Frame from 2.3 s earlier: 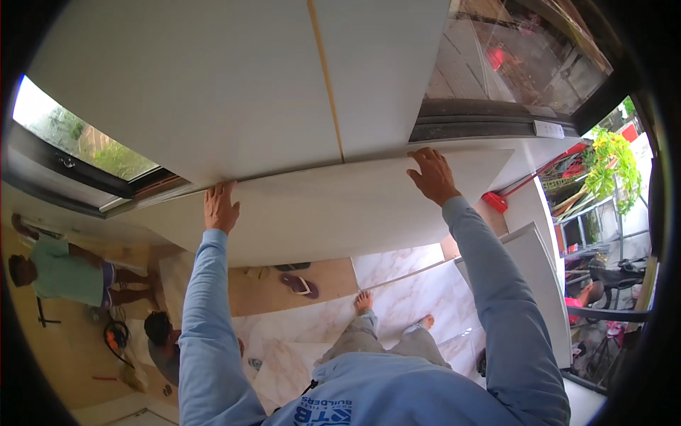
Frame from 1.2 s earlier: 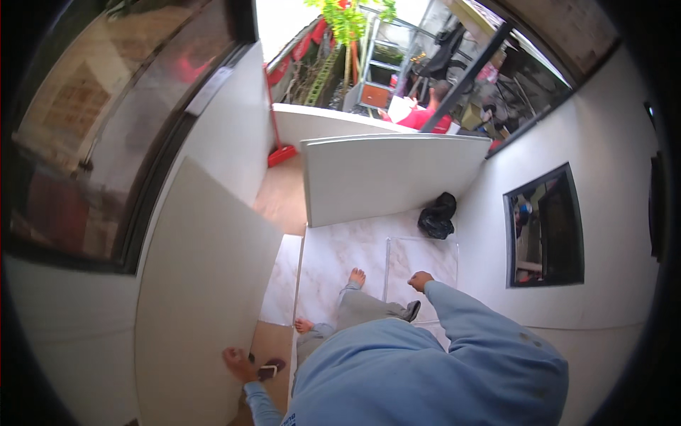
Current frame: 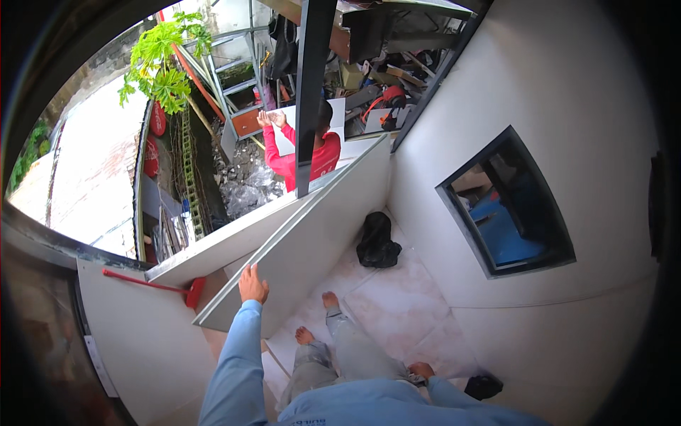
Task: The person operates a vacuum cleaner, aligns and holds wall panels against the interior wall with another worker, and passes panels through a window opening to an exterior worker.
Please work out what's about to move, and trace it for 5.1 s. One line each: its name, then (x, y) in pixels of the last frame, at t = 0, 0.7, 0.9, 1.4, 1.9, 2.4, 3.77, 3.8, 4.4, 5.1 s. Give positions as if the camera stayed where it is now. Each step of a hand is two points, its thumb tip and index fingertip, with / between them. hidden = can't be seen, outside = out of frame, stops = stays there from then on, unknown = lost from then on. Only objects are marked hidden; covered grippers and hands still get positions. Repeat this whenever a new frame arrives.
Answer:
white rectangular wall panel: (314, 243) (321, 234) (317, 256) (333, 255) (335, 260) (335, 280) (237, 335) (236, 336) (192, 326) (174, 229)
left hand: (265, 282)/(254, 264) (277, 282)/(270, 271) (284, 298)/(280, 288) (300, 308)/(298, 298) (300, 306)/(300, 299) (289, 344)/(286, 334) outside outside unknown
right hand: (407, 369)/(407, 369) (341, 218)/(347, 230) (336, 204)/(340, 223) (351, 234)/(358, 222) (359, 234)/(358, 236) (361, 264)/(358, 262) (240, 401)/(234, 390) (235, 401)/(229, 390) (169, 337)/(147, 320) (184, 142)/(178, 133)

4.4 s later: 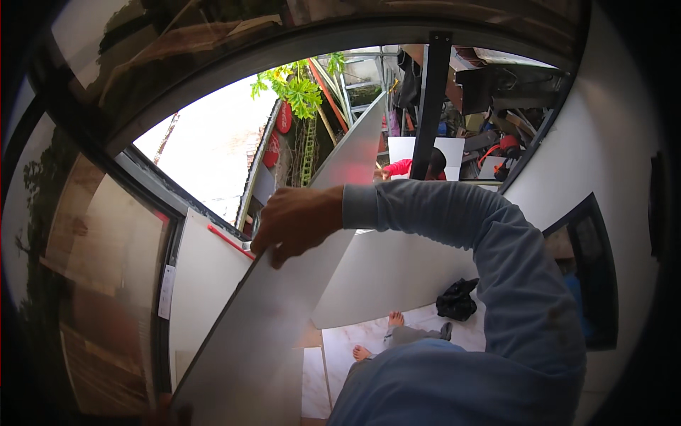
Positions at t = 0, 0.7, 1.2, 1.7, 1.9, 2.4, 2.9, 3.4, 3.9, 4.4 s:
white rectangular wall panel: (289, 279) (295, 213) (330, 159) (351, 144) (379, 153) stops
white rectangular wall panel: (394, 272) (394, 272) (394, 272) (394, 272) (394, 272) (377, 250) (379, 251) (401, 266) (412, 280) (418, 283)
left hand: (191, 409)/(172, 403) (243, 242)/(233, 236) (307, 145)/(304, 143) (352, 137)/(353, 127) (348, 239)/(342, 230) (344, 423)/(345, 425) (341, 390)/(340, 390) (349, 310)/(344, 298) (361, 306)/(362, 296) (359, 310)/(363, 303)
right hand: (283, 268)/(270, 254) (326, 151)/(322, 143) (429, 274)/(429, 271) (458, 345)/(461, 347) (417, 296)/(420, 297) (387, 236)/(387, 223) (389, 235)/(388, 226) (405, 269)/(403, 270) (434, 294)/(432, 289) (449, 294)/(445, 293)

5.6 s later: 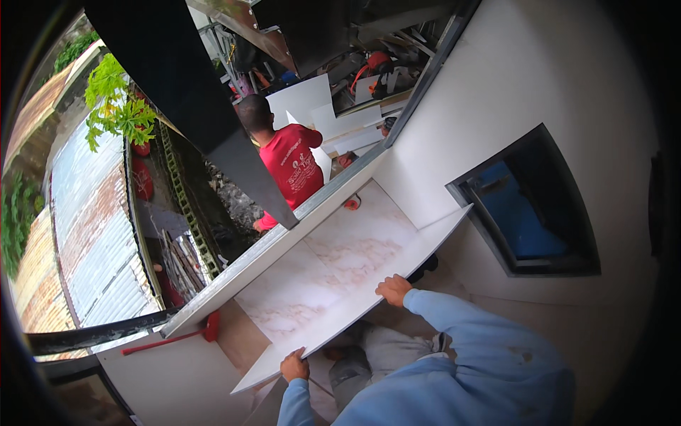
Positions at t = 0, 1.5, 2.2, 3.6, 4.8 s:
white rectangular wall panel: (356, 301) (334, 339) outside hidden (110, 190)
left hand: (304, 360)/(303, 349) (305, 376)/(306, 366) outside outside (118, 171)/(115, 150)
right hand: (385, 294)/(381, 295) (392, 303)/(381, 301) (346, 392)/(347, 389) (143, 328)/(135, 326) (388, 303)/(394, 301)

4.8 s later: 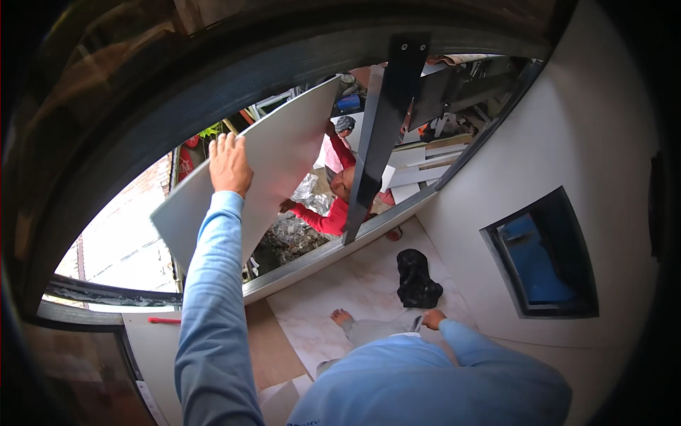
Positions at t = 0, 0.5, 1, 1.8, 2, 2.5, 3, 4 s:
white rectangular wall panel: (264, 170) (283, 159) (283, 159) (283, 159) (283, 159) hidden hidden hidden
left hand: (240, 156)/(240, 137) (293, 344)/(284, 346) outside outside outside outside outside unknown
right hand: (419, 321)/(423, 321) (383, 291)/(385, 289) (319, 314)/(321, 310) outside outside outside outside outside

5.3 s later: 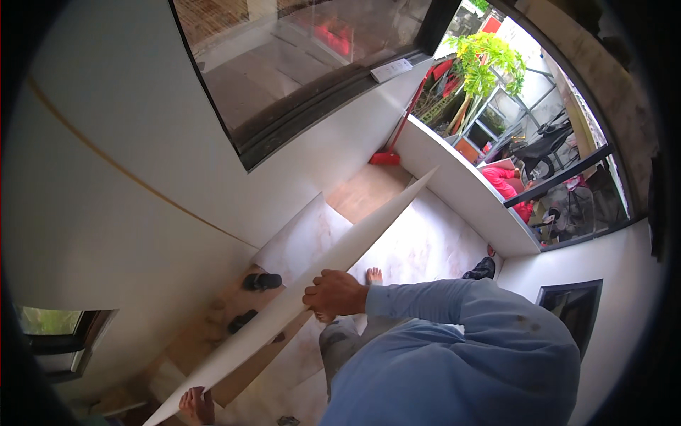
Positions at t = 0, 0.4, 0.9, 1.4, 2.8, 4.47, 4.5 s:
long white wall panel: (293, 307) (340, 276) (437, 204) (484, 152) (511, 159) (539, 147) (539, 146)
left hand: (207, 389)/(199, 387) (215, 401)/(199, 406) (318, 370)/(280, 386) (396, 263)/(378, 273) (488, 205)/(474, 224) (572, 152)/(580, 149) (572, 149)/(580, 145)
right hand: (316, 307)/(316, 302) (390, 260)/(397, 241) (536, 170)/(541, 149) (568, 118)/(570, 103) (566, 144)/(571, 136) (585, 137)/(588, 129) (585, 136)/(588, 127)

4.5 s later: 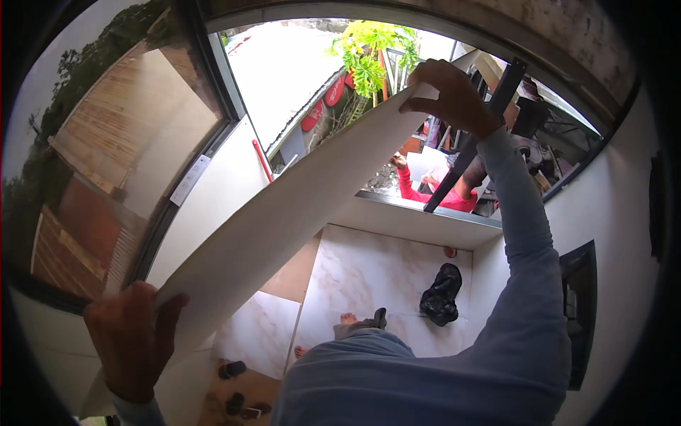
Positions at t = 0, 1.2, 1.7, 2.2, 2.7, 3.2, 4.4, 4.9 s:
long white wall panel: (287, 216) (275, 214) (323, 234) (299, 214) (331, 152) (381, 114) (422, 73) (398, 89)
left hand: (178, 296)/(149, 307) (105, 371)/(81, 364) (119, 384)/(118, 390) (118, 351)/(113, 357) (122, 311)/(112, 318) (134, 260)/(115, 269) (321, 104)/(305, 99) (328, 117)/(327, 114)
right hand: (407, 110)/(413, 83) (255, 208)/(306, 158) (318, 253)/(356, 187) (387, 125)/(394, 132) (434, 79)/(425, 93) (458, 78)/(447, 87) (459, 53)/(451, 69) (466, 67)/(456, 79)

